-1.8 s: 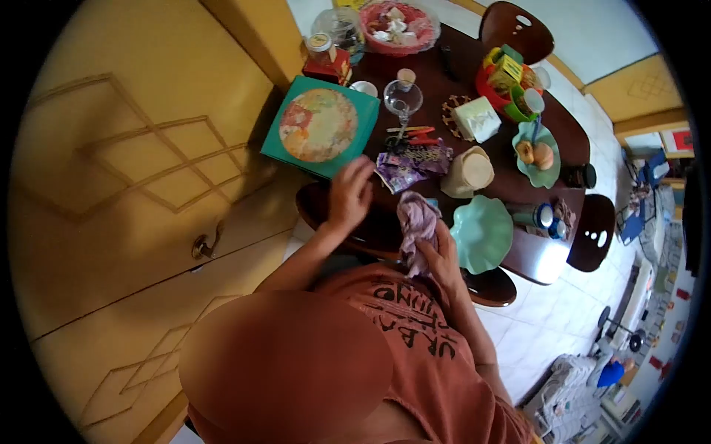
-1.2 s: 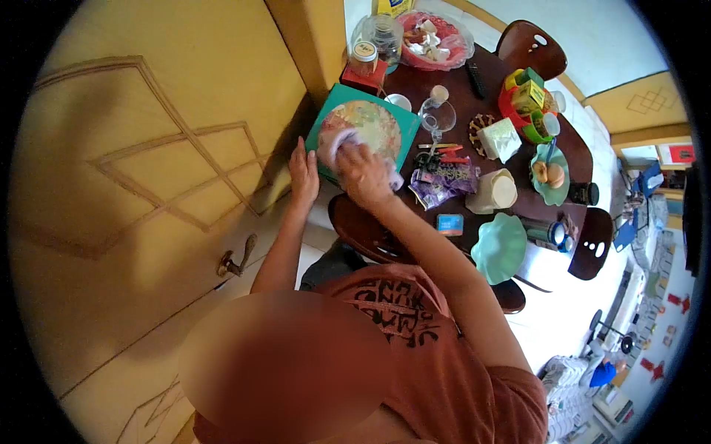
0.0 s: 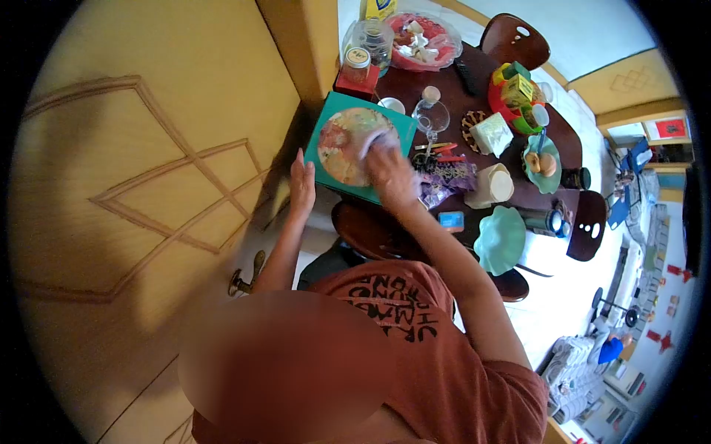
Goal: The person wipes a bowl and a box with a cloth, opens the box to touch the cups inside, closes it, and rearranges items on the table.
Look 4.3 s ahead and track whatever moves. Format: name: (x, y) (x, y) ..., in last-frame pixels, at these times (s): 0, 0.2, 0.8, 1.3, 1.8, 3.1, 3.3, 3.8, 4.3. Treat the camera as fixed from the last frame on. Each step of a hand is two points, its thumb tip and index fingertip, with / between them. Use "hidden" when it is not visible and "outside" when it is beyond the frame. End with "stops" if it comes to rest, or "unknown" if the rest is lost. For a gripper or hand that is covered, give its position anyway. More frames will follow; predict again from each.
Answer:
light purple cloth: (378, 144) (358, 211) (388, 191) (384, 184) (411, 131) (364, 189) (368, 191) (412, 234) (427, 244)
teal box lid with round floral picture: (358, 147) (358, 147) (360, 147) (360, 142) (319, 108) (326, 112) (340, 116) (362, 148) (364, 149)
left hand: (312, 162)/(298, 149) (320, 165)/(302, 145) (316, 160)/(308, 145) (328, 171)/(322, 148) (310, 158)/(304, 135) (317, 159)/(315, 133) (327, 165)/(326, 137) (357, 196)/(379, 169) (398, 194)/(404, 162)
right hand: (380, 174)/(372, 160) (379, 215)/(361, 196) (392, 186)/(389, 165) (394, 179)/(401, 153) (419, 132)/(428, 107) (380, 209)/(366, 191) (383, 213)/(372, 194) (427, 251)/(424, 234) (437, 258)/(436, 244)

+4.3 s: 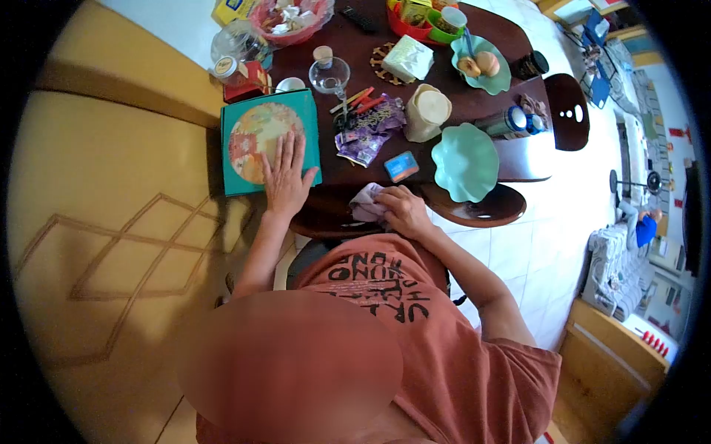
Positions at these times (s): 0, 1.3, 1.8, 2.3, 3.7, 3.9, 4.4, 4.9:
light purple cloth: (369, 203) (469, 171) (496, 166) (419, 178) (482, 206) (539, 160) (516, 161) (479, 200)
mint green scalloped bowl: (465, 162) (466, 169) (469, 143) (446, 146) (493, 178) (516, 181) (509, 180) (489, 157)
left hand: (315, 169)/(301, 136) (439, 175)/(435, 160) (435, 173)/(421, 139) (397, 192)/(390, 147) (422, 193)/(427, 174) (440, 198)/(449, 174) (449, 210)/(442, 164) (417, 182)/(431, 164)
right hand: (387, 212)/(379, 199) (478, 187)/(471, 178) (512, 169)/(512, 150) (428, 219)/(417, 205) (495, 218)/(489, 206) (537, 192)/(548, 163) (526, 171)/(527, 157) (480, 228)/(475, 218)

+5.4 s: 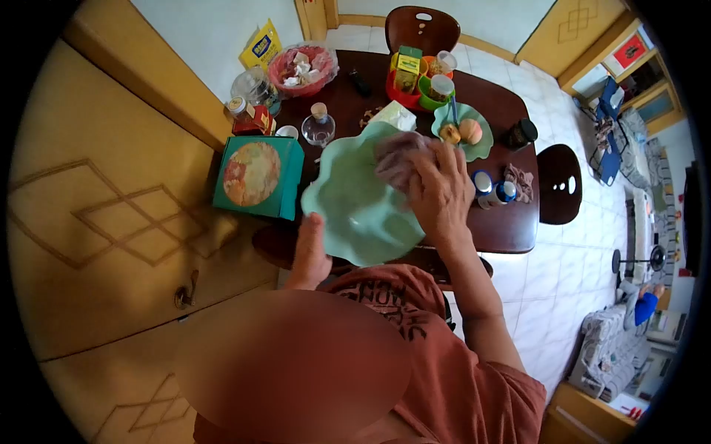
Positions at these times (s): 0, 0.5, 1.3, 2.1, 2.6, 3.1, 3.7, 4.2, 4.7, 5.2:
light purple cloth: (401, 159) (434, 196) (434, 214) (434, 214) (434, 214) (434, 214) (437, 217) (427, 216) (370, 231) (351, 266)
mint green scalloped bowl: (367, 195) (312, 171) (333, 180) (345, 203) (367, 188) (355, 189) (360, 194) (355, 201) (371, 205) (381, 212)
left hand: (311, 213)/(333, 193) (290, 215)/(279, 194) (316, 225)/(289, 179) (308, 214)/(312, 192) (310, 210)/(292, 193) (330, 232)/(320, 200) (330, 238)/(319, 200) (325, 235)/(314, 203) (340, 248)/(334, 204) (307, 226)/(360, 221)
right hand: (413, 178)/(407, 160) (443, 205)/(439, 195) (357, 235)/(338, 217) (399, 191)/(384, 189) (410, 198)/(402, 187) (384, 259)/(386, 230) (417, 185)/(410, 176) (433, 215)/(438, 198) (381, 254)/(372, 236) (371, 275)/(349, 257)

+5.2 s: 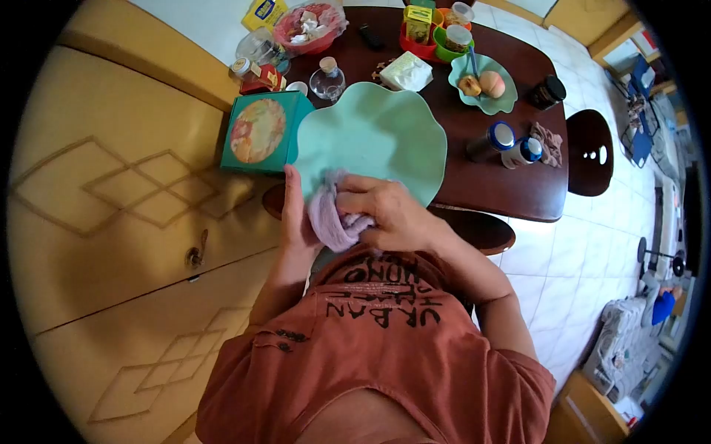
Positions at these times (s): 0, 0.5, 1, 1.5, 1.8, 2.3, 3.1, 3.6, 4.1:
light purple cloth: (336, 214) (376, 220) (353, 208) (335, 111) (247, 174) (249, 185) (399, 157) (381, 150) (381, 150)
mint green scalloped bowl: (369, 153) (336, 146) (296, 163) (281, 153) (280, 148) (248, 155) (228, 124) (227, 156) (242, 157)
left hand: (287, 171)/(345, 163) (275, 168)/(294, 160) (272, 175)/(295, 161) (238, 173)/(253, 162) (229, 167)/(252, 157) (203, 167)/(228, 157) (196, 148)/(211, 141) (195, 173)/(207, 164) (200, 163)/(216, 158)
right hand: (360, 226)/(333, 204) (410, 209)/(391, 192) (353, 191)/(339, 176) (345, 146)/(345, 121) (271, 190)/(255, 174) (264, 193)/(263, 186) (395, 167)/(400, 144) (280, 136)/(296, 110) (277, 134)/(291, 105)

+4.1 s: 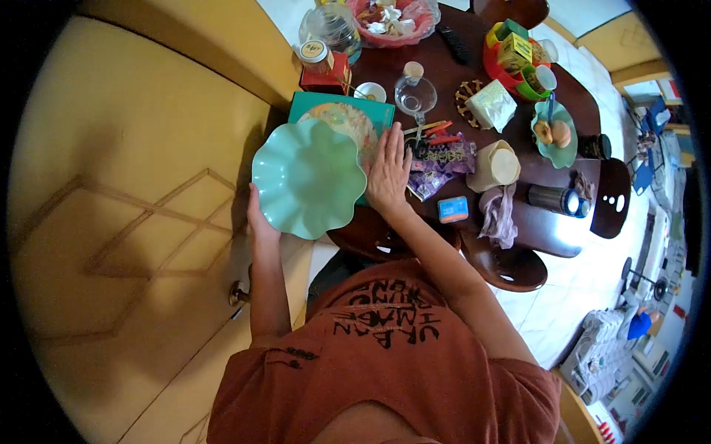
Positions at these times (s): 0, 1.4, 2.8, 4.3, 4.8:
mint green scalloped bowl: (309, 178) (516, 229) (514, 163) stops
teal box lid with round floral picture: (339, 138) (339, 138) (335, 146) (278, 221) (306, 173)
left hand: (250, 184)/(268, 174) (309, 160)/(280, 136) (308, 160)/(289, 135) (257, 211)/(276, 206) (266, 184)/(272, 182)
right hand: (367, 160)/(392, 129) (518, 258)/(516, 252) (532, 204)/(550, 193) (371, 141)/(377, 126) (372, 133)/(374, 121)

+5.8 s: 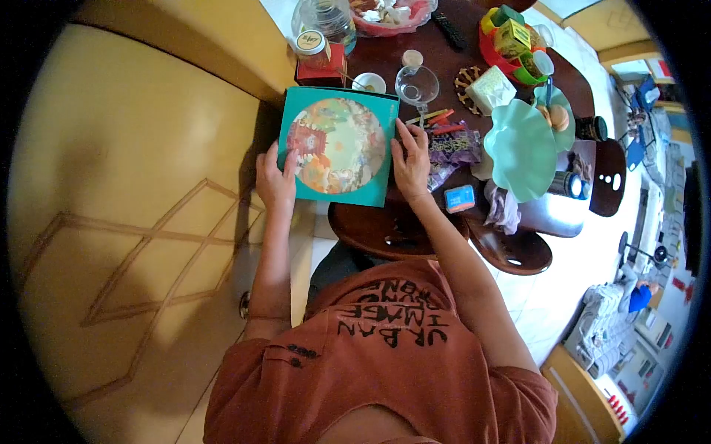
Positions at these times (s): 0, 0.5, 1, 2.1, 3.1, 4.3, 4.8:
teal box lid with round floral picture: (337, 145) (338, 142) (338, 143) (357, 186) (437, 227) (440, 231) (442, 232)
left hand: (295, 152)/(279, 143) (297, 152)/(281, 134) (298, 151)/(282, 132) (299, 193)/(294, 173) (361, 122)/(349, 93) (384, 127)/(377, 101) (379, 132)/(378, 102)
right hand: (395, 142)/(400, 122) (395, 136)/(400, 115) (391, 132)/(400, 111) (403, 191)/(399, 174) (468, 237)/(463, 228) (473, 242)/(468, 234) (473, 244)/(468, 235)

